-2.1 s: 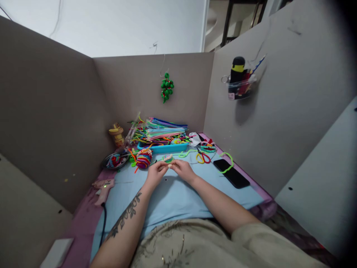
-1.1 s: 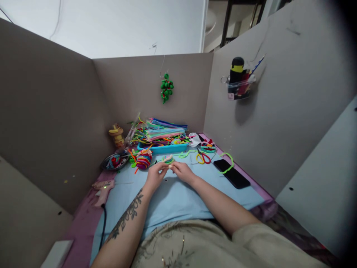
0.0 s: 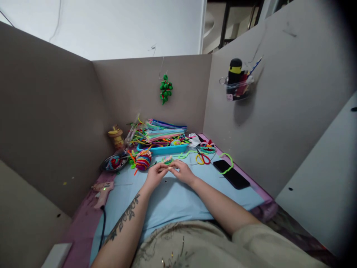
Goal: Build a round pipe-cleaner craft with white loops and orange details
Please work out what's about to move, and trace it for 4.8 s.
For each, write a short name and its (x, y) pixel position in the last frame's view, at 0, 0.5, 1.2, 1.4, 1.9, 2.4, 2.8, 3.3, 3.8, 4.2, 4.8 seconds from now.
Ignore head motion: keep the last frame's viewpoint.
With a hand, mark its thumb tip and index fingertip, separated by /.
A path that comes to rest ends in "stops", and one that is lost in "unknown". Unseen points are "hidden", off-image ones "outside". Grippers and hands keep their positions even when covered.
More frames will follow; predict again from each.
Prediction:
left hand: (169, 169)/(168, 168) (168, 169)/(167, 166) (168, 170)/(169, 168) (168, 170)/(168, 168) (166, 169)/(167, 166) (167, 169)/(166, 165) (164, 168)/(165, 167) (165, 169)/(165, 169) (162, 164)/(161, 167) stops

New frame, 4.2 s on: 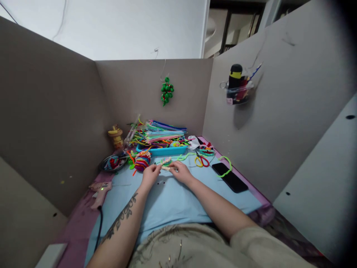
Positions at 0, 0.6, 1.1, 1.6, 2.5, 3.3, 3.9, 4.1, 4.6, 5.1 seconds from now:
cream coiled pipe-cleaner strip: (166, 168) (166, 169) (166, 169) (167, 165) (168, 151) (163, 164) stops
left hand: (161, 165)/(160, 171) (161, 166)/(161, 172) (160, 165)/(160, 172) (157, 164)/(159, 167) (161, 166)/(159, 161) (159, 164)/(159, 161) (158, 162)/(159, 161) (156, 162)/(157, 159) stops
right hand: (171, 170)/(168, 168) (168, 172)/(166, 168) (168, 172)/(166, 169) (170, 168)/(169, 169) (170, 155)/(170, 157) (168, 165)/(166, 165) (167, 167)/(164, 166) (168, 165)/(166, 162) (172, 161)/(170, 160) (172, 160)/(170, 160)

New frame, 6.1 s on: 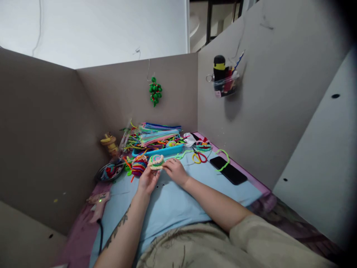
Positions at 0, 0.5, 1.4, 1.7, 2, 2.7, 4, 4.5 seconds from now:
right hand: (163, 168)/(162, 167) (163, 166)/(162, 166) (163, 167)/(163, 167) (163, 166)/(163, 166) (164, 165)/(164, 165) (163, 167)/(161, 164) (167, 162)/(169, 161) (168, 162)/(170, 161)

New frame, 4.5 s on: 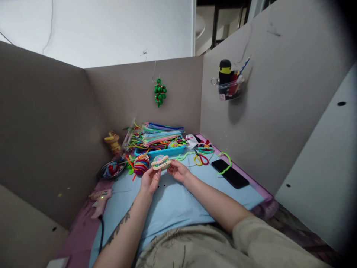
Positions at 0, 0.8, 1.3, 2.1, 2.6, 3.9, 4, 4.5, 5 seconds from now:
cream coiled pipe-cleaner strip: (162, 166) (162, 169) (158, 168) (162, 173) (162, 174) (165, 181) stops
left hand: (154, 167)/(155, 162) (154, 166)/(154, 161) (159, 167)/(156, 164) (163, 170)/(161, 165) stops
right hand: (170, 162)/(172, 161) (170, 163)/(170, 161) (159, 175)/(158, 168) (164, 169)/(163, 168) stops

